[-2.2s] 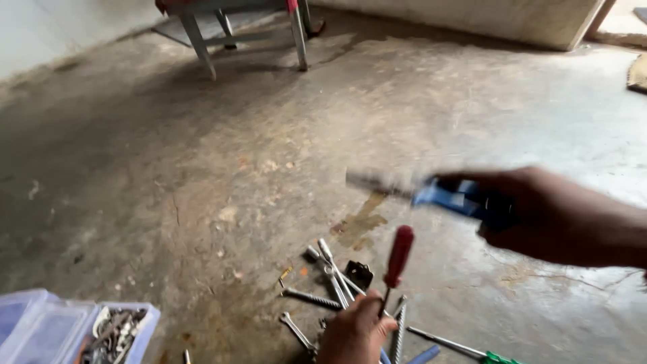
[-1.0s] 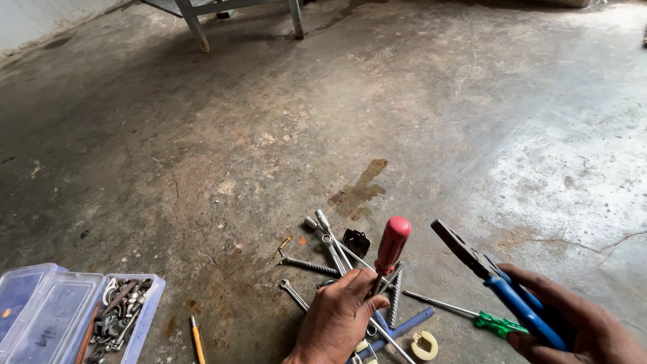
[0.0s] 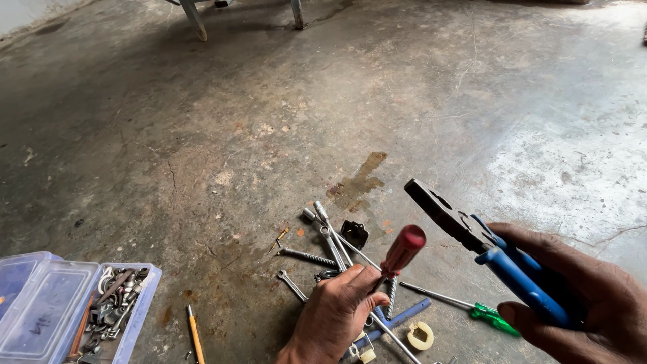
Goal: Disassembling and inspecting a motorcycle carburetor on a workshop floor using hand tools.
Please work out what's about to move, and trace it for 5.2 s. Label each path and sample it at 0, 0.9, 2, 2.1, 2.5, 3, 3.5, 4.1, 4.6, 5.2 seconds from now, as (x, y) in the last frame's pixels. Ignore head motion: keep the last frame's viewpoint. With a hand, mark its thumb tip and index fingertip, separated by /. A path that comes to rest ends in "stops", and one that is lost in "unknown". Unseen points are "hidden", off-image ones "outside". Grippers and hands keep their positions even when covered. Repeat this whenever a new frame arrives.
blue-handled pliers: (490, 251) (531, 186) (480, 255) (565, 190) (461, 298) (502, 331) (541, 362) stops
red-handled screwdriver: (388, 273) (375, 268) (391, 286) (391, 284) (375, 277) (464, 357) outside stops
green-handled screwdriver: (473, 308) (473, 308) (473, 308) (473, 308) (473, 308) (473, 308) (477, 296) (438, 338) stops
carburetor body with hose: (328, 277) hidden (326, 282) (328, 280) (323, 286) (331, 300) (331, 300) (337, 295) stops
left hand: (386, 300)/(382, 275) (381, 301)/(374, 272) (379, 310)/(385, 289) (380, 310)/(383, 289) (370, 316)/(370, 293) (392, 361)/(392, 343) (370, 346)/(357, 317) (365, 319)/(332, 264) (363, 324)/(333, 273) (363, 322)/(336, 273)
right hand: (504, 308)/(500, 232) (528, 265)/(524, 186) (535, 303)/(497, 217) (530, 301)/(488, 222) (513, 300)/(467, 245) outside/(532, 359) (488, 318)/(490, 305) (463, 356)/(447, 349) (454, 347)/(440, 346) (451, 352)/(435, 328)

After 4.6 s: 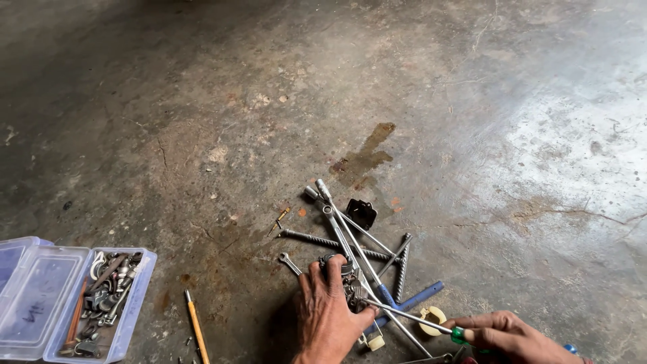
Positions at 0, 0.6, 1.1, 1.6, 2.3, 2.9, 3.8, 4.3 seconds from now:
green-handled screwdriver: (453, 333) (458, 330) (463, 349) outside outside outside outside outside
carburetor body with hose: (346, 282) (348, 281) (349, 282) (318, 295) (326, 302) (325, 299) stops
left hand: (373, 309)/(341, 256) (372, 306)/(343, 256) (370, 310)/(340, 257) (343, 317)/(302, 276) (352, 327)/(312, 279) stops
right hand: (468, 330)/(452, 328) (464, 335)/(448, 310) (471, 327)/(461, 334) (446, 333)/(439, 322) (446, 355)/(418, 323) (458, 338)/(449, 339) (462, 336)/(447, 329) (457, 335)/(448, 334)

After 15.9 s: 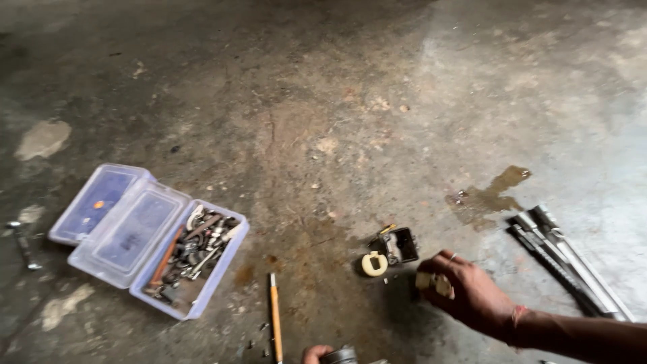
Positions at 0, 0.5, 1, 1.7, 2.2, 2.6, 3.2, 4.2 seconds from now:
carburetor body with hose: hidden hidden (383, 363) outside outside outside outside (383, 363)
cream carburetor float: (435, 284) (405, 278) stops
right hand: (426, 296)/(422, 274) outside/(385, 321) outside/(386, 339) outside/(385, 355) outside/(377, 356) outside/(373, 352) (396, 357)/(378, 347) outside/(378, 337)

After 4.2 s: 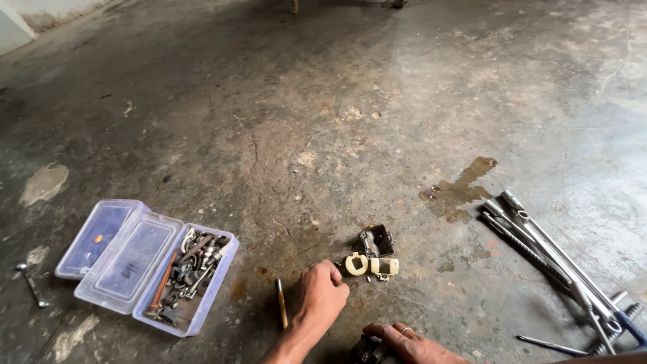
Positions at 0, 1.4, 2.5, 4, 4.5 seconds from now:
carburetor body with hose: (372, 352) (412, 294) (472, 363) (499, 286) (481, 283)
left hand: (337, 290)/(337, 286) outside outside (469, 325)/(456, 327) outside
right hand: (379, 356)/(367, 329) (417, 318)/(395, 256) outside/(440, 310) (505, 324)/(486, 238) (482, 322)/(468, 246)

